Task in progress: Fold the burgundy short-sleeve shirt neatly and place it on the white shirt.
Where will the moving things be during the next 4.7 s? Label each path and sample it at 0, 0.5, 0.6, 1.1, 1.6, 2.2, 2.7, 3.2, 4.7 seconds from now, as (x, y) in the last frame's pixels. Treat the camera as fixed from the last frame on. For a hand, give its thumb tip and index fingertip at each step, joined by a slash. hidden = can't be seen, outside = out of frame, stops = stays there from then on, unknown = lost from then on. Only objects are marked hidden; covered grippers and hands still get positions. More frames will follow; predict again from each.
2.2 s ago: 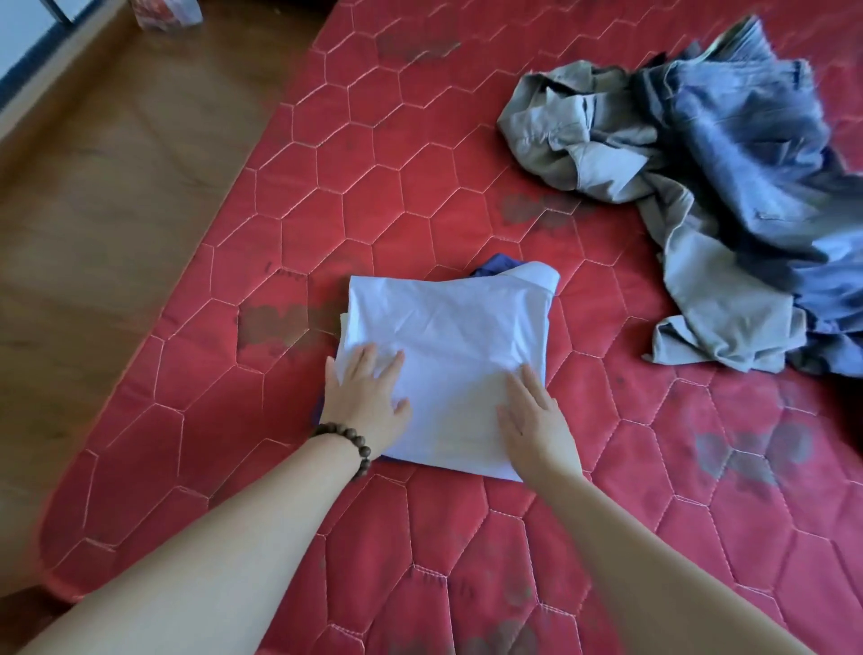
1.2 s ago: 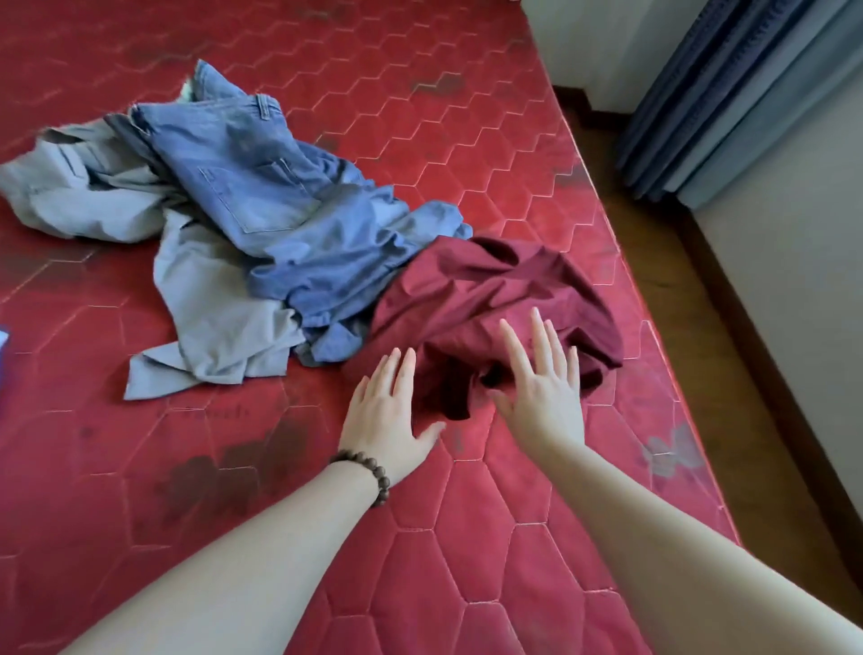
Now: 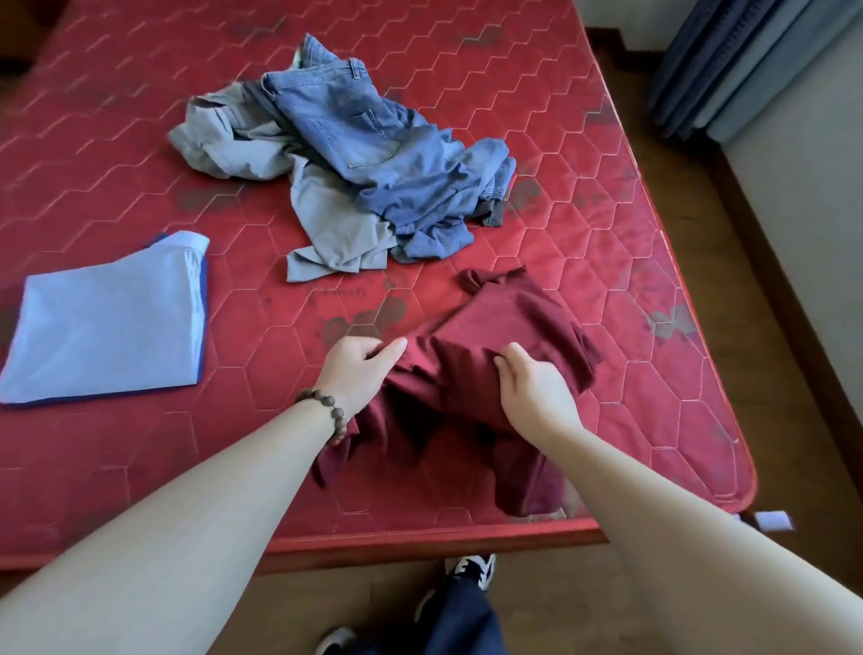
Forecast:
burgundy short-sleeve shirt: (472, 378) (515, 331) (516, 339) (491, 339) (503, 301) hidden hidden hidden hidden
left hand: (405, 340)/(364, 361) (470, 267)/(466, 240) (480, 298)/(479, 273) (470, 383)/(470, 380) (445, 213)/(447, 217) unknown
right hand: (500, 358)/(511, 369) (580, 275)/(575, 264) (568, 309)/(559, 285) (514, 375)/(517, 339) (578, 235)/(575, 238) unknown

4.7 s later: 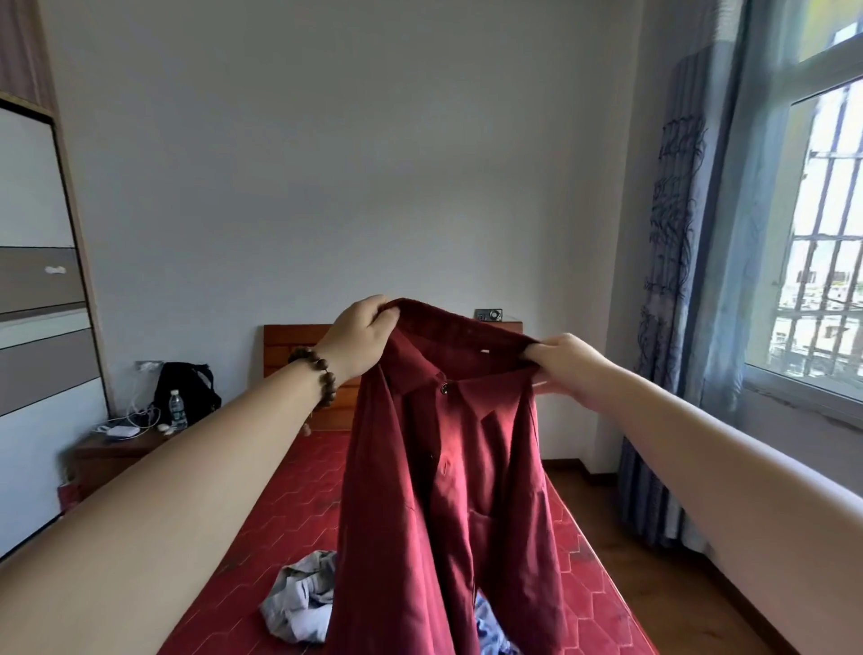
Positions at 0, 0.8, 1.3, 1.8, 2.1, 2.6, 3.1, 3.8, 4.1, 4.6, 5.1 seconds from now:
burgundy short-sleeve shirt: (445, 493) (455, 490) (455, 486) (458, 493) (452, 498) (466, 519) (470, 527) (436, 531) (448, 542) (473, 522) (455, 513)
left hand: (395, 307)/(388, 330) (382, 355)/(383, 352) (383, 334)/(387, 337) (393, 366)/(389, 362) (390, 360)/(390, 364) (401, 375)/(405, 394) (437, 382)/(422, 392) (472, 405)/(472, 392) (483, 408)/(477, 394) (431, 433)/(422, 427) (431, 438)/(419, 419)
right hand: (523, 359)/(516, 367) (512, 353)/(504, 344) (525, 334)/(525, 339) (533, 362)/(537, 360) (531, 352)/(528, 357) (530, 364)/(515, 377) (502, 376)/(511, 377) (473, 381)/(466, 377) (475, 399)/(481, 386) (494, 362)/(495, 356) (494, 360)/(490, 353)

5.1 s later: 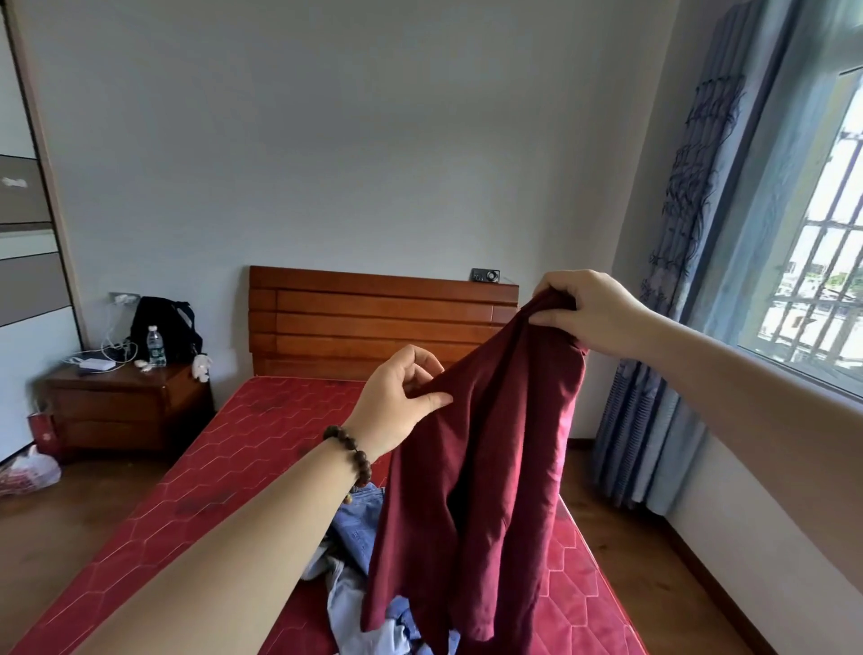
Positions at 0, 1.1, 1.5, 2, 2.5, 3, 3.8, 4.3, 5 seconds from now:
burgundy short-sleeve shirt: (475, 479) (485, 511) (489, 515) (473, 511) (456, 507) (480, 505) (498, 524) (493, 535) (496, 510)
left hand: (451, 398)/(439, 377) (494, 411)/(478, 426) (489, 430)/(476, 443) (456, 391)/(443, 409) (456, 399)/(419, 411) (443, 431)/(429, 433) (474, 487)/(451, 490) (475, 541)/(474, 527) (396, 513)/(362, 530)
right hand: (529, 319)/(527, 311) (500, 338)/(497, 331) (517, 344)/(513, 337) (538, 367)/(527, 356) (536, 385)/(518, 377) (551, 360)/(538, 359) (549, 356)/(535, 363) (536, 351)/(525, 359) (572, 333)/(560, 339)

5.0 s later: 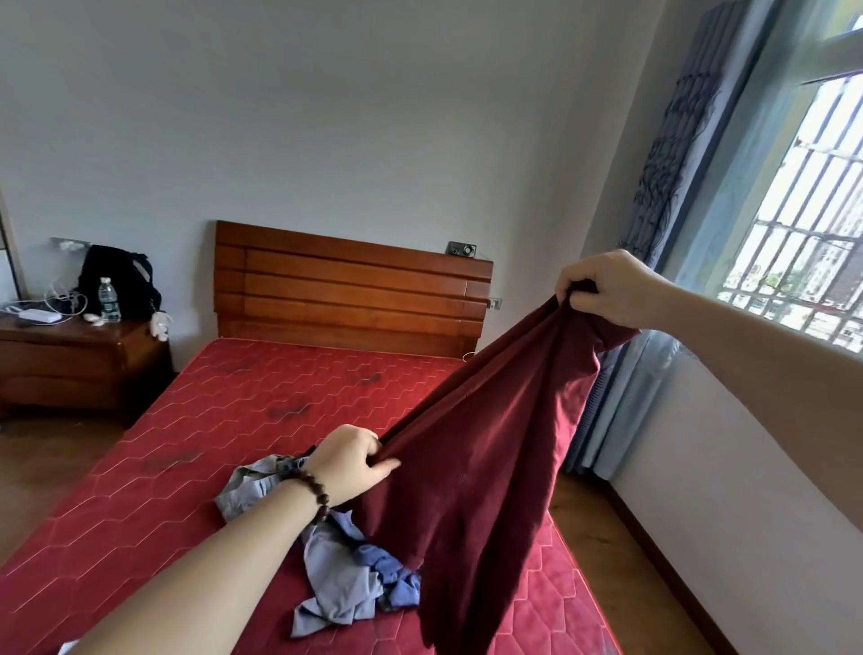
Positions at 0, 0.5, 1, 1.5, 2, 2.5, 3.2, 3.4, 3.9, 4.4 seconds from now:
burgundy short-sleeve shirt: (485, 459) (487, 465) (467, 497) (506, 587) outside outside outside outside stops
left hand: (400, 457)/(367, 472) (340, 435)/(326, 441) (315, 425)/(307, 408) (349, 616)/(354, 624) outside outside outside outside (410, 642)/(399, 616) (412, 646)/(411, 629)
right hand: (575, 298)/(564, 302) (618, 321)/(602, 323) (650, 381)/(639, 363) (794, 508)/(802, 492) (745, 527)/(733, 511) (568, 591)/(567, 577) (462, 545)/(462, 541) (451, 563)/(452, 547) (428, 619)/(428, 590) (439, 623)/(441, 600)

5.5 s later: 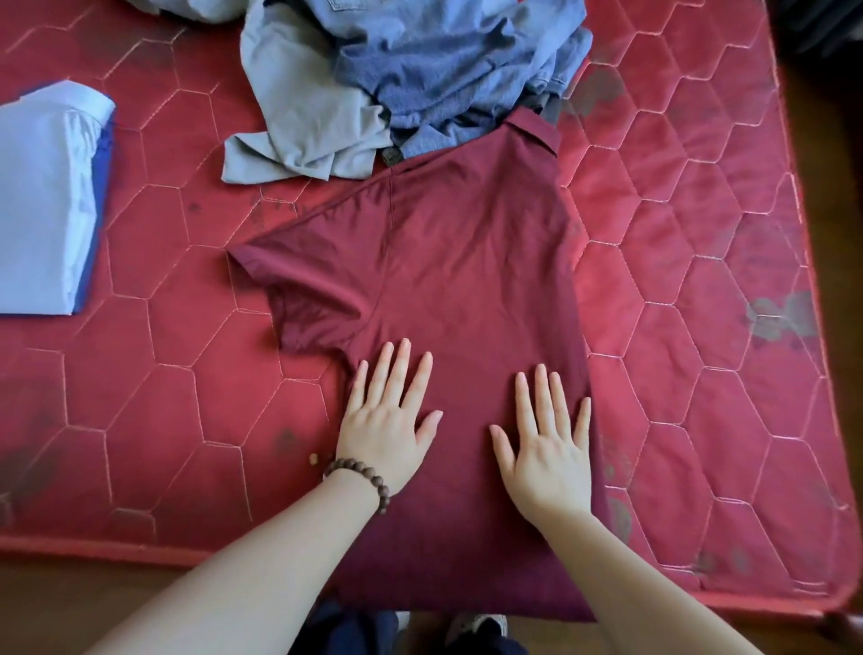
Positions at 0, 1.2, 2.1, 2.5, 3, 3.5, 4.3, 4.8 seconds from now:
burgundy short-sleeve shirt: (458, 365) (489, 329) (455, 336) stops
left hand: (433, 410)/(420, 355) (289, 322)/(322, 286) (369, 334)/(345, 282) (420, 252)/(406, 202) (431, 231)/(414, 184) (450, 378)/(442, 337) (402, 570)/(383, 505) (370, 475)/(340, 410)
right hand: (498, 425)/(525, 376) (314, 236)/(304, 208) (393, 254)/(399, 210) (468, 235)/(484, 192) (467, 226)/(480, 185) (463, 348)/(466, 312) (498, 549)/(522, 494) (452, 459)/(462, 404)

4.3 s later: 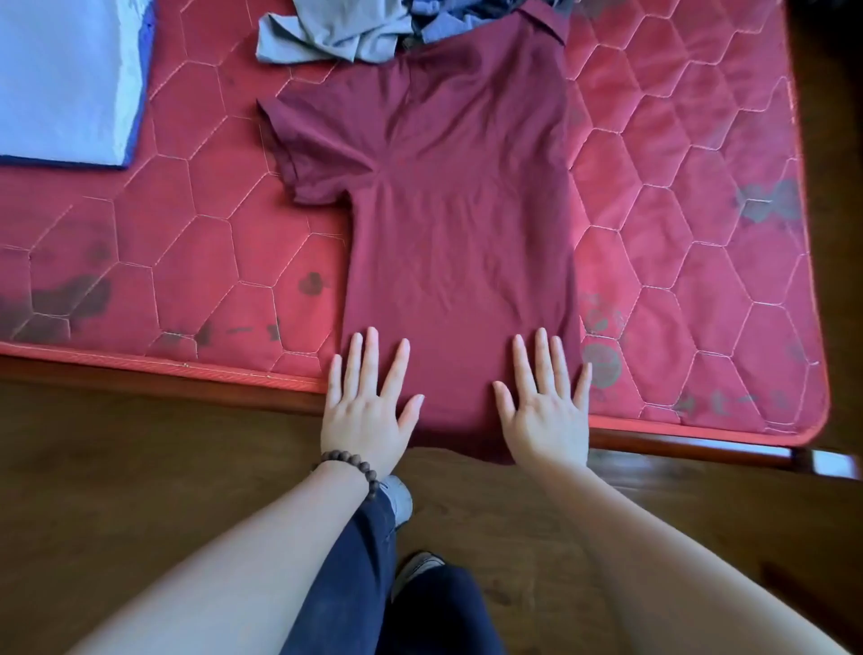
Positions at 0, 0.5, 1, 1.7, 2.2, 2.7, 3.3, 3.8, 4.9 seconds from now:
burgundy short-sleeve shirt: (456, 236) (456, 236) (456, 236) (474, 224) (479, 251) (479, 256) (479, 235) (484, 224) (468, 212)
left hand: (414, 393)/(398, 342) (388, 304)/(363, 249) (347, 160)/(284, 130) (358, 177)/(288, 144) (385, 233)/(394, 213) (377, 238)/(388, 179) (405, 226)/(405, 197) (429, 209)/(421, 182) (428, 171)/(425, 132)
right hand: (500, 384)/(523, 341) (461, 301)/(472, 254) (357, 132)/(346, 83) (395, 80)/(377, 77) (471, 158)/(429, 112) (478, 158)/(464, 172) (423, 103)/(399, 92) (416, 99)/(436, 99) (442, 171)/(458, 137)

